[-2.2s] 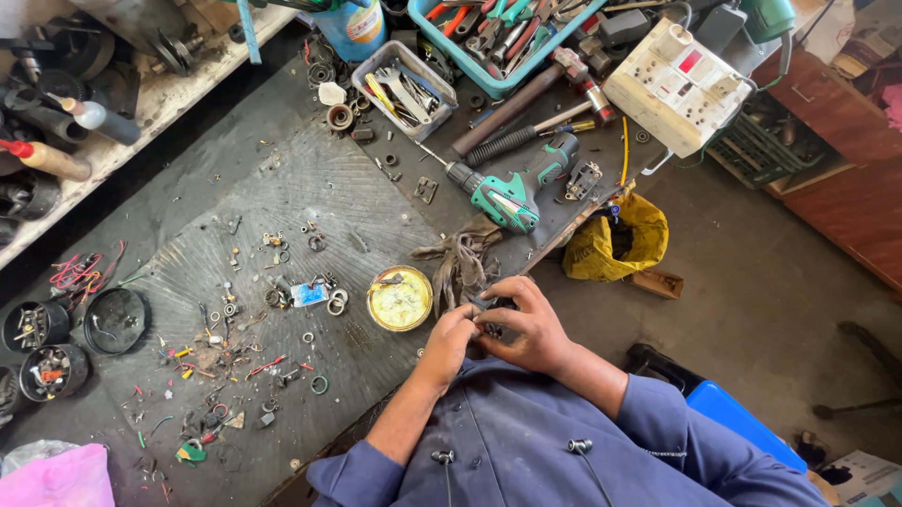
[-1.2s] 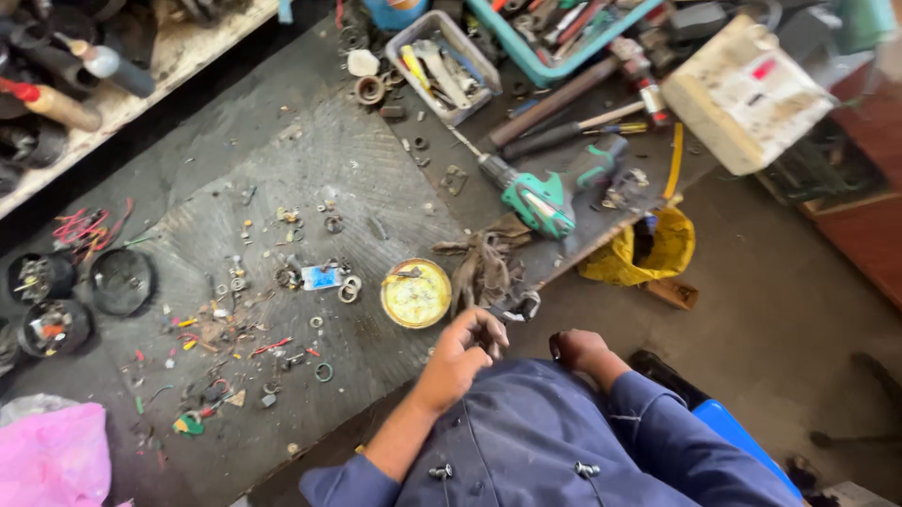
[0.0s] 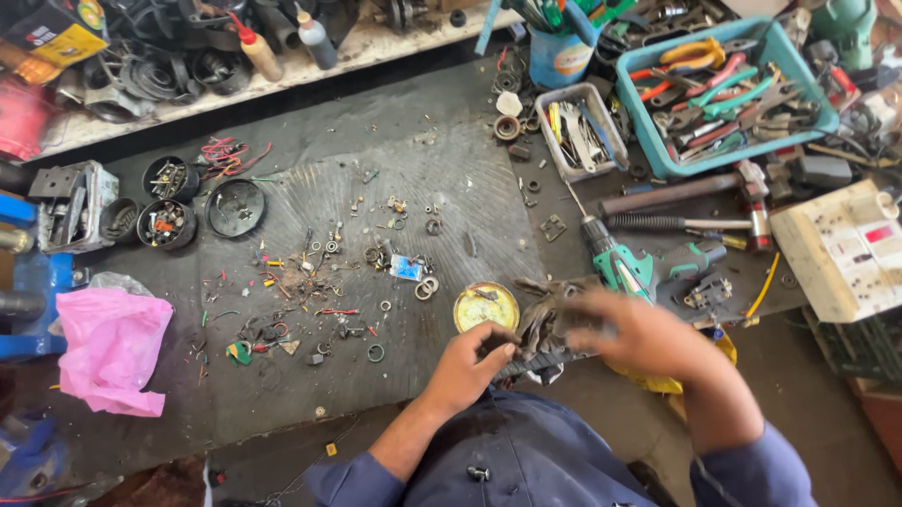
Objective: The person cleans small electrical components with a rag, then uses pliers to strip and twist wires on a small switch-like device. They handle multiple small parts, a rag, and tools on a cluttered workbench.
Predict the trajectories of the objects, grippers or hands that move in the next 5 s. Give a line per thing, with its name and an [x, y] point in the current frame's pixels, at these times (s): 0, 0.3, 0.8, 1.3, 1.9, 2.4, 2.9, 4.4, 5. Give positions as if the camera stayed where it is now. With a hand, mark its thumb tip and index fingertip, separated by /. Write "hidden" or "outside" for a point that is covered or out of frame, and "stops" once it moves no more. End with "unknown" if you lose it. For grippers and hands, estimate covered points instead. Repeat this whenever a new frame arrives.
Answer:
small grey plastic tray of tools: [581, 131] [573, 122] [579, 98] [382, 371] [370, 382] [365, 382] [376, 378] [378, 365] [367, 356]
left hand: [511, 349]/[515, 342] [466, 358]/[470, 352] [371, 386]/[378, 377] [316, 358]/[322, 346] [318, 382]/[322, 354] [296, 359]/[299, 346] [295, 372]/[310, 361] [324, 448]/[303, 418] outside
right hand: [574, 344]/[568, 306] [543, 150]/[607, 82] [551, 133]/[617, 47] [407, 408]/[362, 327] [410, 396]/[435, 350] [384, 397]/[387, 363] [399, 386]/[403, 367] [376, 415]/[360, 338] [376, 405]/[348, 363]

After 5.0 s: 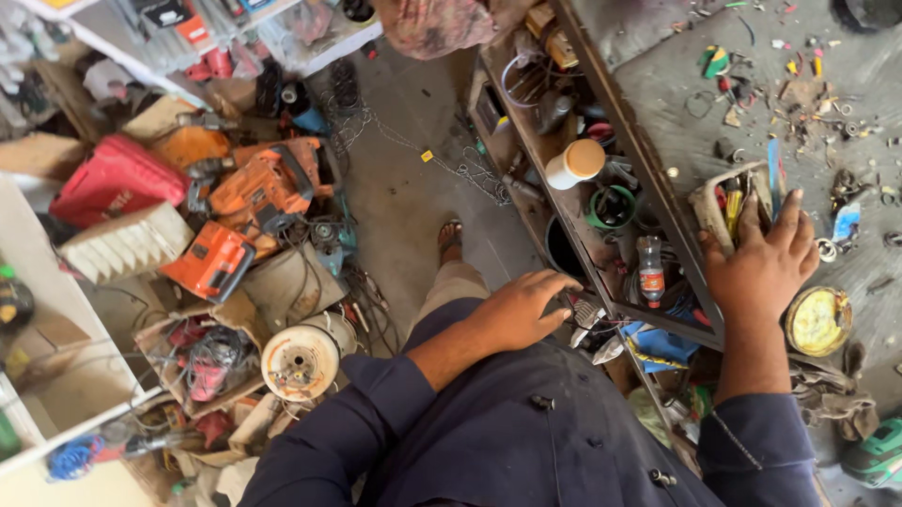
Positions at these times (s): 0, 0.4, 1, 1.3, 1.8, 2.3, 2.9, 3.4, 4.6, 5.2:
small grey plastic tray of tools: [738, 206] [735, 209] [726, 220] [588, 240] [445, 248] [488, 276] [625, 283] [697, 224] [829, 328] [842, 368]
dirty brown rag: [837, 397] [837, 397] [837, 397] [837, 397] [837, 397] [837, 397] [837, 397] [837, 397] [864, 415] [856, 403]
left hand: [567, 316]/[575, 286] [547, 329]/[557, 306] [447, 292]/[460, 271] [435, 288]/[451, 272] [429, 272]/[441, 234] [456, 257]/[493, 230] [623, 267]/[630, 247] [688, 203]/[700, 187] [827, 302]/[827, 290] [829, 370]/[827, 350]
right hand: [698, 229]/[750, 191] [688, 225]/[741, 186] [667, 231]/[793, 196] [547, 238]/[625, 210] [410, 292]/[455, 227] [526, 322]/[550, 285] [632, 331]/[648, 299] [707, 270]/[719, 248] [843, 428]/[874, 430] [839, 414]/[865, 416]

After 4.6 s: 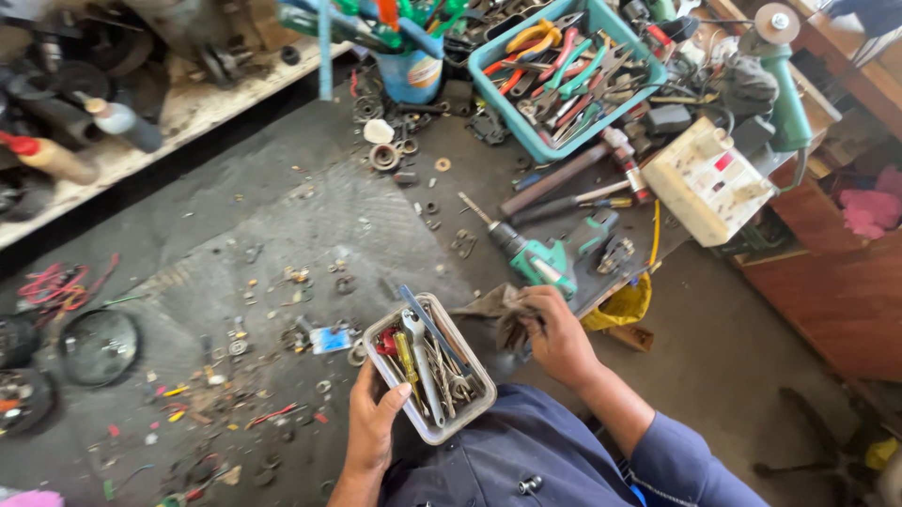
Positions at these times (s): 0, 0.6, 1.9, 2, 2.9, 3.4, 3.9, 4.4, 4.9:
small grey plastic tray of tools: [430, 366] [473, 302] [474, 289] stops
dirty brown rag: [507, 311] [495, 321] [487, 324] stops
small black switch with metal terminals: [613, 255] [613, 255] [613, 255] [613, 255] [644, 254] [636, 266] [641, 266] [625, 250] [608, 265]
left hand: [404, 387]/[395, 342] [472, 326]/[454, 301] [593, 255]/[583, 193] [603, 253]/[598, 199] [644, 272]/[638, 235] [655, 271]/[648, 239] [655, 277]/[645, 239] [644, 265]/[614, 223] [629, 272]/[599, 247]
right hand: [524, 315]/[520, 296] [512, 321]/[509, 291] [635, 267]/[614, 235] [640, 269]/[620, 232] [661, 261]/[647, 232] [651, 278]/[626, 260] [659, 280]/[633, 253] [650, 254]/[624, 224] [616, 214]/[607, 191]

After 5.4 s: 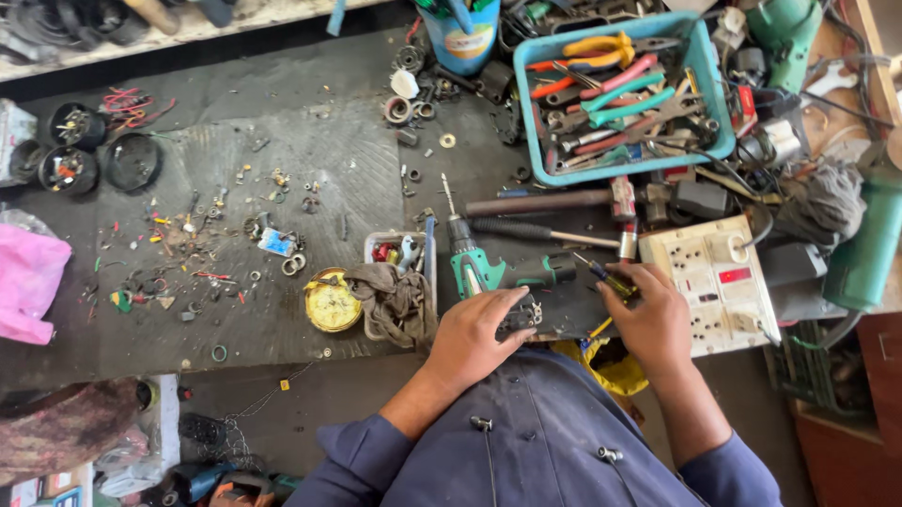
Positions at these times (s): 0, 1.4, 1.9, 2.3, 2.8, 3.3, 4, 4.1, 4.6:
small black switch with metal terminals: [520, 314] [569, 332] [566, 335] [561, 333] [552, 322] [552, 318] [575, 349] [575, 355] [574, 360]
small yellow and blue screwdriver: [609, 277] [623, 353] [607, 347] [608, 344] [619, 325] [582, 313] stops
left hand: [529, 333]/[523, 288] [574, 344]/[576, 311] [577, 349]/[575, 312] [572, 348]/[569, 312] [557, 341]/[556, 301] [555, 339]/[551, 294] [590, 373]/[581, 326] [587, 378]/[589, 333] [575, 380]/[589, 340]
right hand: [604, 286]/[615, 268] [616, 361]/[622, 338] [602, 355]/[615, 350] [599, 343]/[604, 333] [616, 331]/[619, 305] [599, 305]/[600, 290] [603, 356]/[598, 344] [602, 359]/[600, 347] [599, 365]/[598, 350]

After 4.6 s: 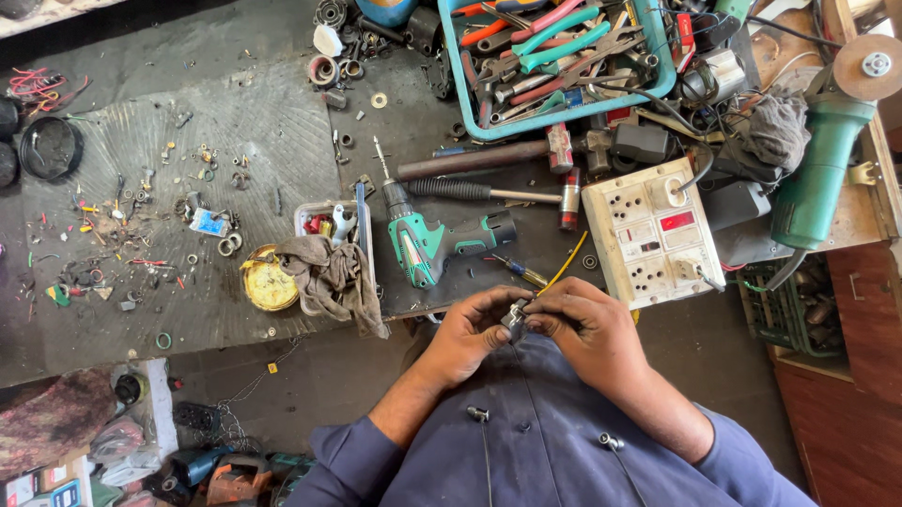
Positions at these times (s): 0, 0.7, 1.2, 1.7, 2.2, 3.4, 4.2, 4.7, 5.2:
small black switch with metal terminals: [513, 317] [519, 311] [495, 280] [478, 276] stops
left hand: [508, 336]/[528, 295] [526, 336]/[525, 282] [487, 295]/[484, 257] [406, 315]/[404, 298] [283, 347]/[316, 329] outside [161, 437]/[157, 445] [132, 451]/[152, 438] [39, 431]/[55, 415]
right hand: [535, 320]/[533, 304] [543, 311]/[539, 298] [530, 290]/[536, 265] [519, 282]/[518, 264] [318, 408]/[289, 380] [265, 416]/[269, 395] outside outside [301, 479]/[315, 483]

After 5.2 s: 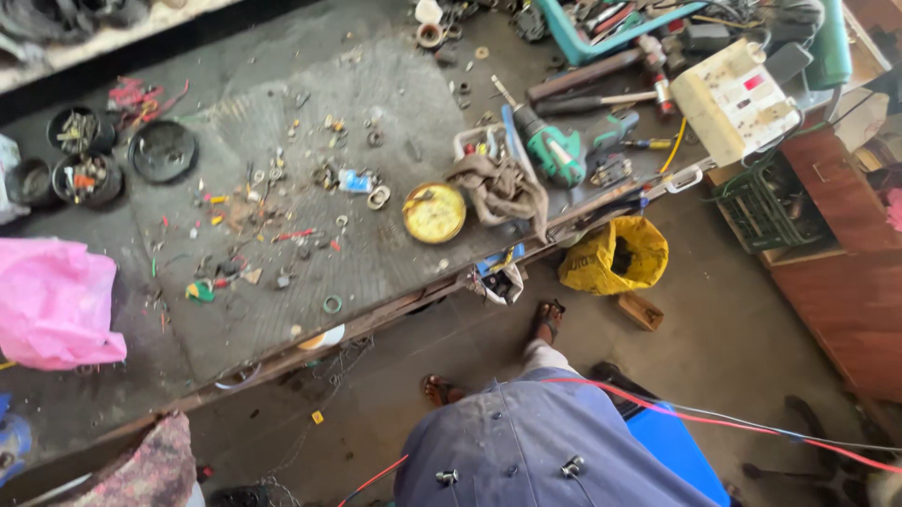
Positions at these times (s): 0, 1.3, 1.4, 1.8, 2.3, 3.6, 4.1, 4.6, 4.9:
red and black test lead with plug: [662, 408] [681, 186] [682, 190] [689, 184] [710, 144] [687, 150] stops
left hand: [195, 454]/[195, 443] [699, 81]/[699, 67] [694, 86]/[695, 74] [726, 61]/[727, 60] [793, 201]/[773, 202] [593, 198]/[585, 201] [591, 198]/[583, 201] [595, 199]/[591, 201] [657, 217]/[656, 215]
right hand: [592, 321]/[590, 335] [755, 245]/[751, 265] [754, 244]/[752, 265] [765, 241]/[763, 266] [734, 236]/[722, 254] [655, 187]/[655, 196] [657, 188]/[656, 194] [663, 186]/[658, 197] [680, 216]/[657, 219]

